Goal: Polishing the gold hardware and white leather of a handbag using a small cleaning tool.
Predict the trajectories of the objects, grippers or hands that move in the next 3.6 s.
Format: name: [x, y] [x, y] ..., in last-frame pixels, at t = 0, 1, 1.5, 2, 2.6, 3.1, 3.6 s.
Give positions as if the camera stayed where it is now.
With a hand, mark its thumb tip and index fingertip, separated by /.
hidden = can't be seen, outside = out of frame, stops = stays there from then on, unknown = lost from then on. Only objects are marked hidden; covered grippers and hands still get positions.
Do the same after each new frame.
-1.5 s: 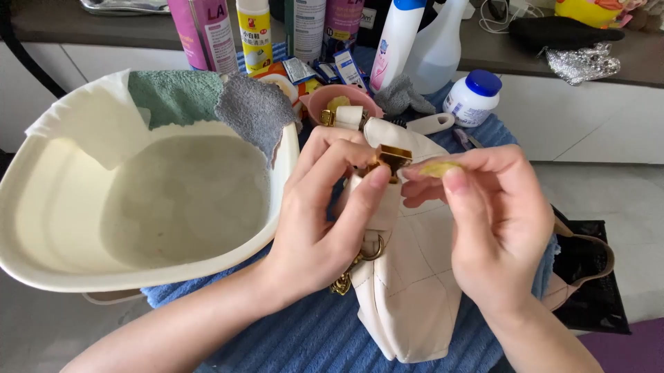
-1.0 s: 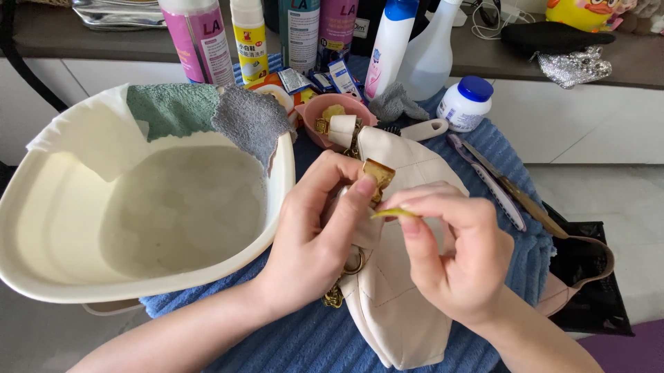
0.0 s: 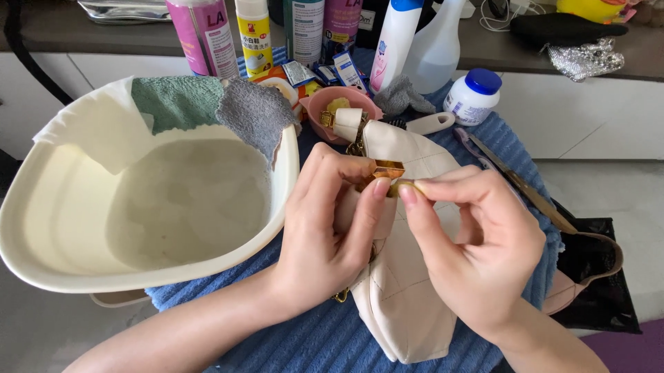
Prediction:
white leather handbag with gold chain: [399, 243] [395, 243] [398, 244] [400, 245] [399, 245] [400, 250] [394, 266]
small yellow polishing piece: [403, 188] [391, 171] [396, 182] [398, 178] [400, 173] [406, 202] [382, 233]
left hand: [378, 184]/[374, 180] [383, 185]/[388, 155] [390, 206]/[400, 151] [390, 209]/[404, 153] [388, 207]/[406, 157] [388, 213]/[378, 123] [391, 245]/[324, 121]
right hand: [410, 195]/[423, 196] [410, 171]/[407, 173] [404, 197]/[407, 192] [406, 199]/[410, 194] [419, 176]/[420, 174] [413, 185]/[406, 185] [386, 218]/[375, 228]

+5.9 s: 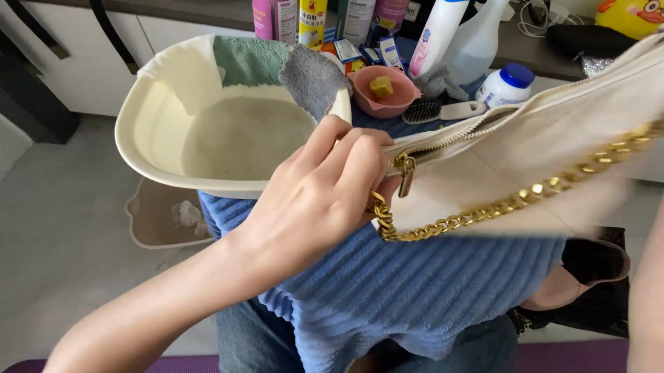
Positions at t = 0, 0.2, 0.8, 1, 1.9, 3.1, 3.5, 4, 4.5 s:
white leather handbag with gold chain: [519, 171] [515, 150] [514, 168] [508, 168] [479, 174] [488, 173] [489, 173] [483, 175] [479, 174]
small yellow polishing piece: hidden hidden hidden [621, 71] [423, 177] [421, 182] [426, 178] [424, 183] [434, 175]
left hand: [380, 163]/[367, 170] [398, 177]/[379, 181] [393, 153]/[425, 141] [393, 172]/[416, 137] [407, 191]/[412, 167] [416, 195]/[412, 170] stops

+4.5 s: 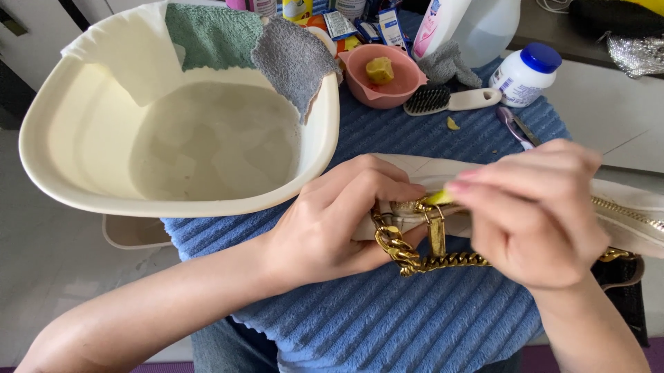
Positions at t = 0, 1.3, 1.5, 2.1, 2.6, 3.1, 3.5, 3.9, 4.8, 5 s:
white leather handbag with gold chain: [508, 207] [502, 208] [503, 208] [523, 212] [509, 204] [493, 194] [490, 195] [486, 195] [480, 193] [480, 193]
small yellow polishing piece: [440, 197] [435, 203] [439, 205] [469, 192] [437, 198] [443, 202] [435, 205] [429, 210] [440, 212] [438, 204]
left hand: [414, 234]/[409, 194] [423, 239]/[412, 198] [424, 246]/[414, 202] [432, 157]/[391, 183] [418, 155]/[383, 184] [415, 159]/[379, 185] [414, 160]/[379, 186] [412, 161]/[377, 186] [412, 164]/[375, 190] [414, 167]/[375, 193]
right hand: [463, 174]/[452, 187] [461, 180]/[446, 191] [469, 189]/[456, 190] [492, 198]/[495, 183] [457, 209]/[456, 198] [449, 206]/[444, 202] [457, 209]/[456, 202] [438, 229]/[441, 209] [458, 215]/[460, 208] [461, 203]/[456, 201]

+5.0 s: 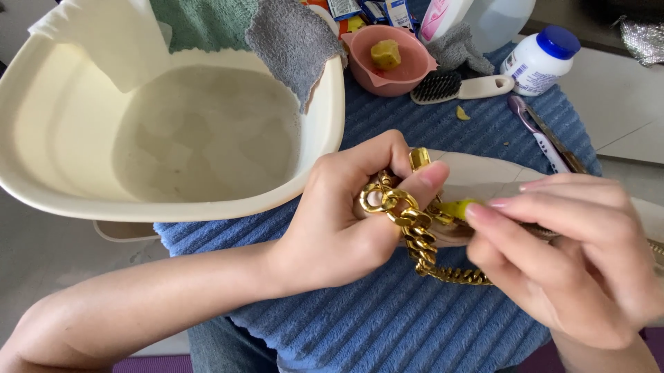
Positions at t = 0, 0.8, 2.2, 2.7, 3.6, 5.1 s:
white leather handbag with gold chain: [519, 204] [518, 205] [522, 211] [522, 211] [524, 208] [534, 214]
small yellow polishing piece: [459, 209] [443, 218] [454, 200] [465, 205] [463, 234] [472, 207]
left hand: [438, 171]/[390, 198] [440, 175]/[392, 203] [477, 248]/[438, 236] [478, 255]/[445, 234] [474, 255]/[450, 243] [480, 259]/[454, 248]
right hand: [486, 209]/[481, 207] [472, 226]/[468, 213] [470, 204]/[482, 194] [481, 212]/[491, 200] [484, 235]/[486, 213] [492, 208]/[501, 201]

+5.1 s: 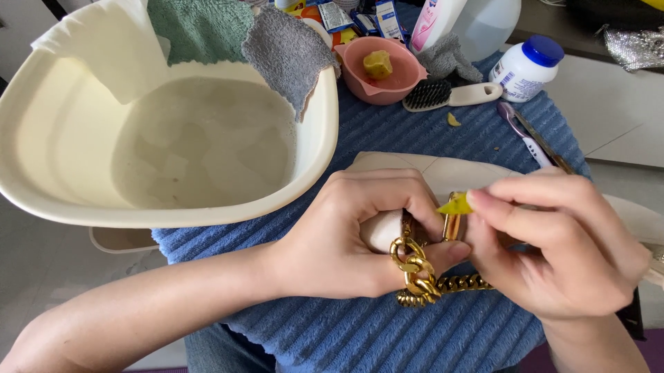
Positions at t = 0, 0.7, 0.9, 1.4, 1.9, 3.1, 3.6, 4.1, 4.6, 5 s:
white leather handbag with gold chain: [508, 209] [515, 213] [519, 215] [509, 209] [507, 206] [506, 209] [520, 202] [530, 203] [547, 204] [559, 202]
small yellow polishing piece: [455, 206] [467, 187] [497, 194] [456, 255] [454, 260] [449, 232] [459, 255] [462, 244] [449, 234] [455, 253]
left hand: [462, 254]/[437, 244] [464, 254]/[435, 243] [467, 256]/[445, 242] [421, 263]/[439, 250] [436, 254]/[412, 240] [432, 247]/[407, 234] [438, 247]/[410, 234] [441, 239]/[410, 233] [446, 244]/[413, 234] [445, 244]/[410, 233]
right hand: [473, 207]/[482, 200] [483, 184]/[488, 181] [508, 189]/[521, 177] [477, 257]/[477, 236] [470, 248]/[470, 235] [470, 228]/[467, 216] [476, 233]/[475, 230] [479, 226]/[481, 220] [475, 223]/[467, 216] [477, 231]/[471, 229]

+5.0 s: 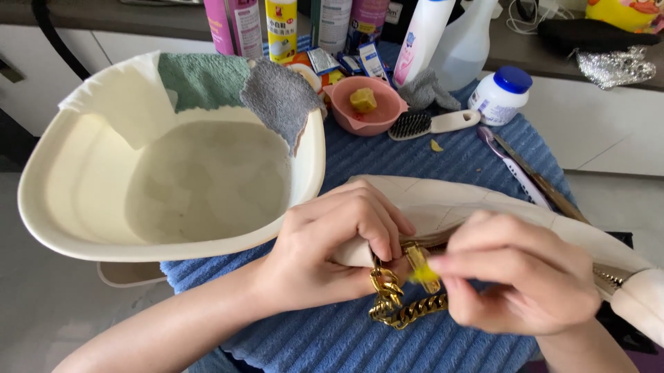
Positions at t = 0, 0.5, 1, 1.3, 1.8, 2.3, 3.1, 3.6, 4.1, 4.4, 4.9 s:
white leather handbag with gold chain: [493, 226] [506, 228] [501, 228] [499, 228] [501, 253] [538, 298] [508, 249] [476, 241] [465, 238] stops
small yellow polishing piece: [423, 273] [424, 257] [427, 282] [425, 282] [457, 219] [423, 252] [432, 188] [416, 203] [415, 208] [415, 212] hidden
left hand: [407, 265]/[379, 257] [413, 262]/[378, 255] [410, 255]/[379, 253] [409, 254]/[380, 251] [408, 231]/[405, 218] [399, 235]/[365, 252] [411, 164]/[376, 190] [409, 174]/[384, 194] [413, 180]/[384, 194] stops
right hand: [441, 252]/[435, 250] [445, 253]/[439, 240] [440, 266]/[437, 256] [444, 268]/[441, 256] [475, 217]/[475, 212] [442, 254]/[446, 260] [439, 194]/[447, 190] [420, 220]/[423, 208] [417, 211]/[428, 199] [418, 209]/[425, 194] [413, 227]/[416, 206]

